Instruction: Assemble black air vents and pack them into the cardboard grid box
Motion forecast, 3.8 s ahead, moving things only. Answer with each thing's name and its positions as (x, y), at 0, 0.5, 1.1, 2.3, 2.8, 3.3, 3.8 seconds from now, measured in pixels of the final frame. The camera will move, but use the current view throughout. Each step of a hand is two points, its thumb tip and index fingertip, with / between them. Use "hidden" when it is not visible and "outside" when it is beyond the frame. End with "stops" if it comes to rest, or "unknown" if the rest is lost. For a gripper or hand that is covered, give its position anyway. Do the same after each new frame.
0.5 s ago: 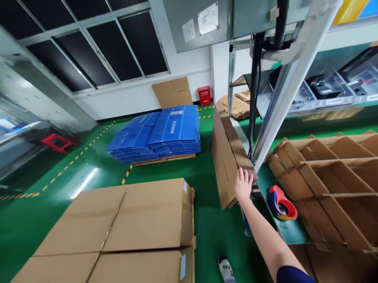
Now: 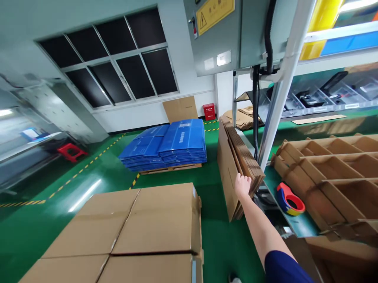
large brown cardboard box: (229, 171) (230, 223) hidden hidden hidden hidden hidden
right hand: (240, 180)/(238, 179) outside unknown

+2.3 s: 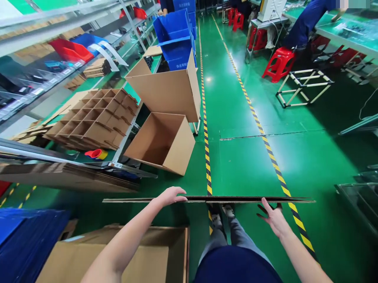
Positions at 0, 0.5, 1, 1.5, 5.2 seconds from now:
large brown cardboard box: (209, 200) (195, 201) (211, 174) (230, 164) (214, 160)
red and blue tape dispenser: (96, 154) (96, 154) (96, 154) (96, 154) (194, 134)
left hand: (187, 200)/(187, 198) (146, 202)/(148, 202) (170, 175)/(163, 183) (180, 168)/(178, 174) (215, 157)/(206, 155)
right hand: (259, 200)/(268, 196) (244, 204)/(247, 202) (262, 151)/(263, 148) (268, 148)/(261, 136) (199, 138)/(198, 138)

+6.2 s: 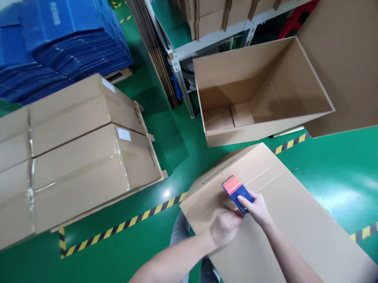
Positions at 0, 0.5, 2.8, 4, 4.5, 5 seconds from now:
large brown cardboard box: (272, 224) (272, 224) (263, 223) (288, 238) (315, 271) (302, 256)
red and blue tape dispenser: (237, 193) (235, 190) outside outside outside outside
left hand: (240, 218)/(247, 216) (229, 172)/(227, 174) (235, 164)/(230, 152) (319, 262)/(323, 243) outside outside
right hand: (238, 196)/(238, 198) (234, 194)/(234, 194) outside outside outside outside

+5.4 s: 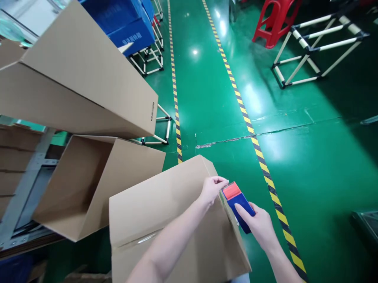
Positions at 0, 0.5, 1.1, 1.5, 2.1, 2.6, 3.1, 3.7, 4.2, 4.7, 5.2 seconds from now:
large brown cardboard box: (174, 228) (174, 228) (174, 228) (174, 228) (180, 226) (183, 216) (180, 213) (206, 205) stops
red and blue tape dispenser: (238, 205) (233, 225) (231, 229) (230, 221) (243, 258) outside outside outside outside outside outside
left hand: (230, 178)/(227, 182) (197, 145)/(197, 147) (200, 138)/(199, 141) (206, 152)/(204, 150) (204, 155)/(205, 157) (208, 152)/(205, 150) (224, 277)/(225, 249) (174, 275)/(173, 279) (121, 197)/(120, 200) (132, 209)/(133, 208) (133, 217)/(132, 221)
right hand: (238, 208)/(239, 212) (229, 230)/(232, 229) (227, 229)/(232, 230) (225, 223)/(229, 225) (242, 258)/(243, 260) outside outside outside unknown

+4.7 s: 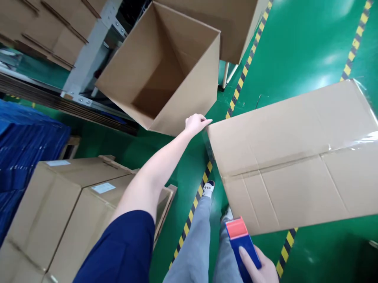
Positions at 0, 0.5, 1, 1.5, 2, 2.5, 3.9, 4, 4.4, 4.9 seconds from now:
large brown cardboard box: (292, 161) (292, 161) (292, 161) (292, 161) (292, 161) (267, 158) (270, 156) (272, 154) (295, 155) (288, 163)
red and blue tape dispenser: (243, 246) (261, 278) (269, 269) (279, 258) (268, 194) (274, 188) stops
left hand: (211, 122)/(207, 123) (217, 130)/(212, 133) (217, 129)/(213, 132) (218, 128)/(215, 129) (212, 243)/(216, 240) (243, 229)/(238, 226) (233, 221)/(235, 221) (232, 218)/(232, 218) (254, 208)/(235, 195) unknown
right hand: (240, 245)/(239, 246) outside unknown

